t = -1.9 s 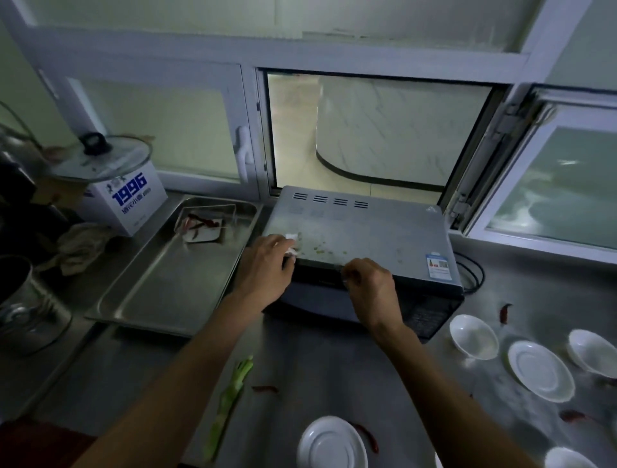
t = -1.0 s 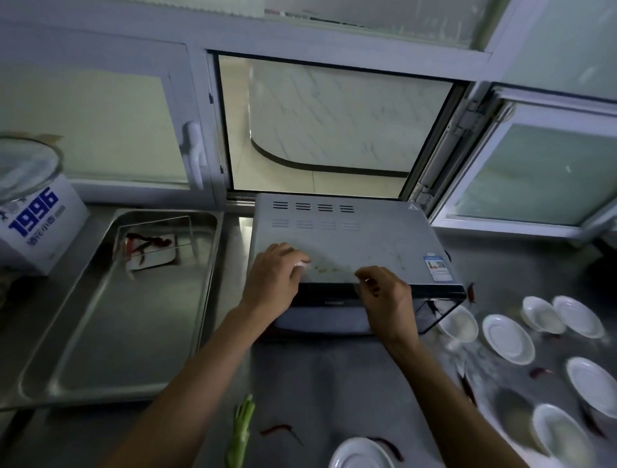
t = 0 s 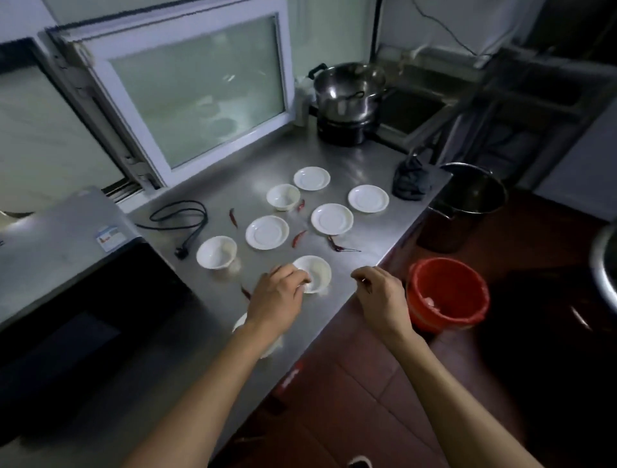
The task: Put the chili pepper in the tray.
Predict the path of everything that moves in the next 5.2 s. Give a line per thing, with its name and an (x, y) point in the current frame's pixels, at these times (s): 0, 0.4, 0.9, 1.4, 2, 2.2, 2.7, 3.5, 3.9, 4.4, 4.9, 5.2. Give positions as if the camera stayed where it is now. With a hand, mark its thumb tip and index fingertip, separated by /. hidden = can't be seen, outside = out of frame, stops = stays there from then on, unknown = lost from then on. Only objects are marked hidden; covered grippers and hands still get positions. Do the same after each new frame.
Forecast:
crumpled white tissue: (290, 289) (381, 296) (425, 294) (440, 288) (441, 283) (439, 288) (425, 308) stops
small dark food scrap: (364, 282) (442, 294) (494, 299) (502, 274) (523, 266) (516, 268) (472, 293) hidden hidden hidden hidden hidden
left hand: (299, 290)/(307, 283) (395, 292)/(404, 290) (440, 271)/(446, 270) (457, 253)/(465, 251) (479, 246)/(486, 246) (476, 249)/(482, 249) (452, 273)/(457, 274) (446, 285)/(446, 284) (454, 265)/(452, 264) (480, 215)/(478, 210) (487, 185)/(481, 175) (468, 184)/(458, 173)
right hand: (359, 284)/(353, 276) (452, 309)/(450, 305) (495, 305)/(485, 297) (509, 280)/(497, 273) (528, 269)/(518, 267) (517, 275)/(514, 270) (478, 296)/(471, 291) (464, 302)/(460, 299) (479, 280)/(474, 279) (504, 224)/(501, 220) (524, 185)/(518, 177) (501, 180)/(493, 171)

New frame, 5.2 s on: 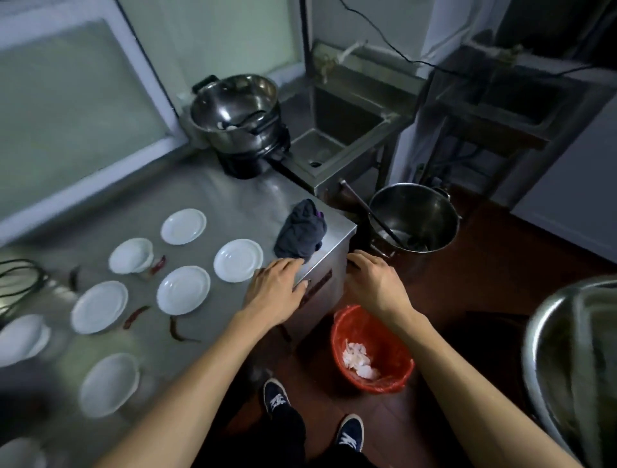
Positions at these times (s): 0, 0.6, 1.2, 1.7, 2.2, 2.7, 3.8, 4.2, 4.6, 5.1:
left hand: (304, 280)/(300, 258) (154, 353)/(147, 331) outside outside outside outside outside outside outside outside
right hand: (348, 277)/(346, 258) (208, 323)/(203, 299) (37, 445)/(31, 418) outside outside outside outside outside outside outside

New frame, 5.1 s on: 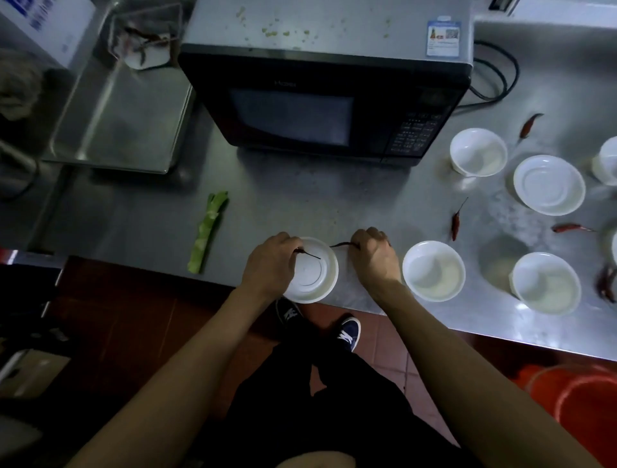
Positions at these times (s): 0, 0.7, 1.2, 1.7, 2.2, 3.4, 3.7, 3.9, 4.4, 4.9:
dried red chili with thin stem: (301, 251) (227, 250) (85, 258) (41, 207) (74, 142) (110, 29) (135, 30) (144, 37) (143, 52) (143, 52)
curved dark red chili: (347, 244) (280, 232) (137, 233) (102, 180) (125, 121) (136, 32) (147, 22) (152, 24) (144, 29) (145, 44)
left hand: (293, 251)/(301, 249) (216, 255)/(225, 247) (67, 264)/(77, 255) (26, 215)/(29, 206) (54, 139)/(67, 137) (98, 24)/(105, 18) (121, 23)/(131, 20) (131, 29)/(140, 27) (121, 35)/(127, 28) (120, 36)/(125, 30)
right hand: (361, 248)/(359, 246) (287, 234)/(282, 231) (146, 235)/(139, 230) (104, 181)/(95, 168) (132, 123)/(123, 116) (140, 34)/(136, 26) (150, 22)/(146, 18) (155, 25)/(151, 22) (148, 30)/(143, 26) (144, 32)/(143, 29)

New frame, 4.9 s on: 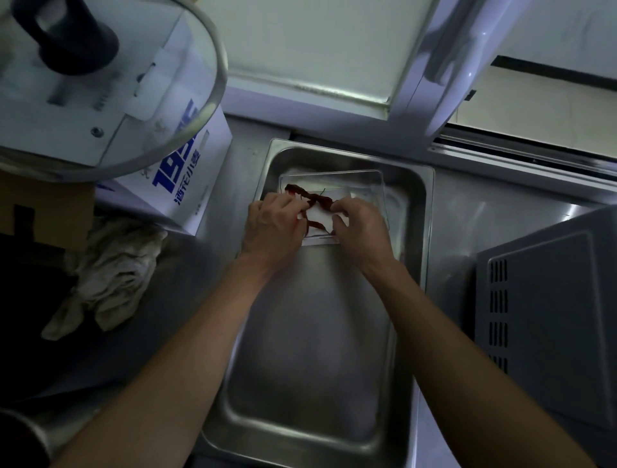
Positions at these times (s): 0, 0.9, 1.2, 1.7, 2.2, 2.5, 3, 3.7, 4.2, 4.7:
left hand: (301, 218)/(305, 206) (367, 384)/(370, 343) (408, 455)/(416, 410) outside outside outside outside outside outside outside
right hand: (337, 216)/(331, 207) (424, 412)/(428, 379) outside outside outside outside outside outside outside outside

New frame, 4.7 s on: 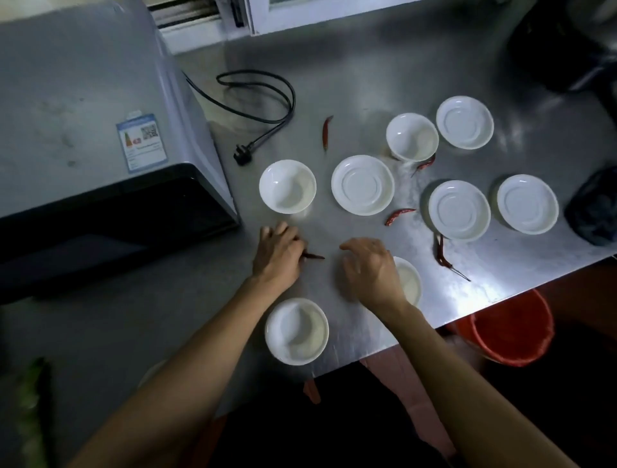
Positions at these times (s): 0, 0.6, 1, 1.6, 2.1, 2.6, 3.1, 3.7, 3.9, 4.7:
straight dark red chili: (310, 256) (332, 245) (360, 224) (366, 229) (357, 242) (295, 307) outside outside outside outside
curved bright red chili: (397, 215) (397, 215) (392, 217) (382, 222) (380, 225) (324, 270) (206, 426) outside outside outside
left hand: (301, 263)/(300, 255) (325, 246)/(327, 243) (358, 227)/(359, 225) (363, 231)/(366, 230) (351, 246)/(357, 243) (292, 312)/(299, 312) outside outside outside outside
right hand: (352, 261)/(345, 251) (396, 228)/(391, 223) (406, 219)/(396, 223) (396, 225)/(398, 225) (400, 227)/(403, 230) (338, 278)/(332, 275) (215, 455)/(206, 456) outside outside outside

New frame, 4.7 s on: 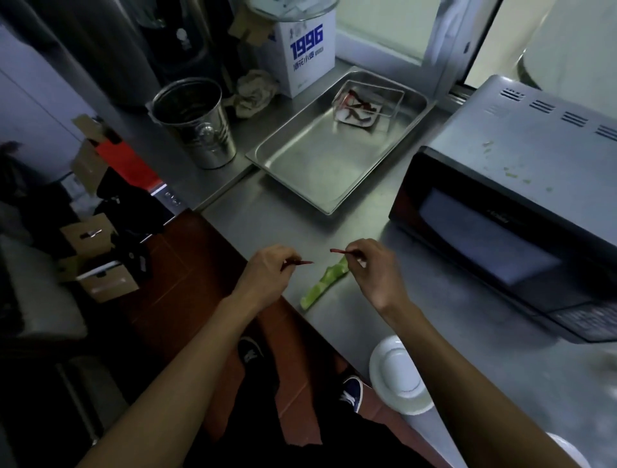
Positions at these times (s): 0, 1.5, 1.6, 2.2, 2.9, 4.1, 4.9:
straight dark red chili: (297, 262) (301, 147) (308, 140) (346, 86) (362, 105) (362, 105) hidden
curved bright red chili: (345, 252) (338, 156) (343, 150) (367, 98) (377, 99) (362, 90) hidden
left hand: (293, 264)/(299, 259) (296, 150)/(304, 150) (302, 143)/(310, 143) (345, 91)/(352, 88) (358, 104)/(365, 101) (345, 107)/(350, 104) (338, 179)/(351, 176)
right hand: (350, 256)/(346, 254) (343, 163)/(341, 158) (347, 156)/(347, 152) (370, 106)/(370, 103) (379, 108)/(379, 102) (367, 111)/(371, 105) (351, 204)/(360, 199)

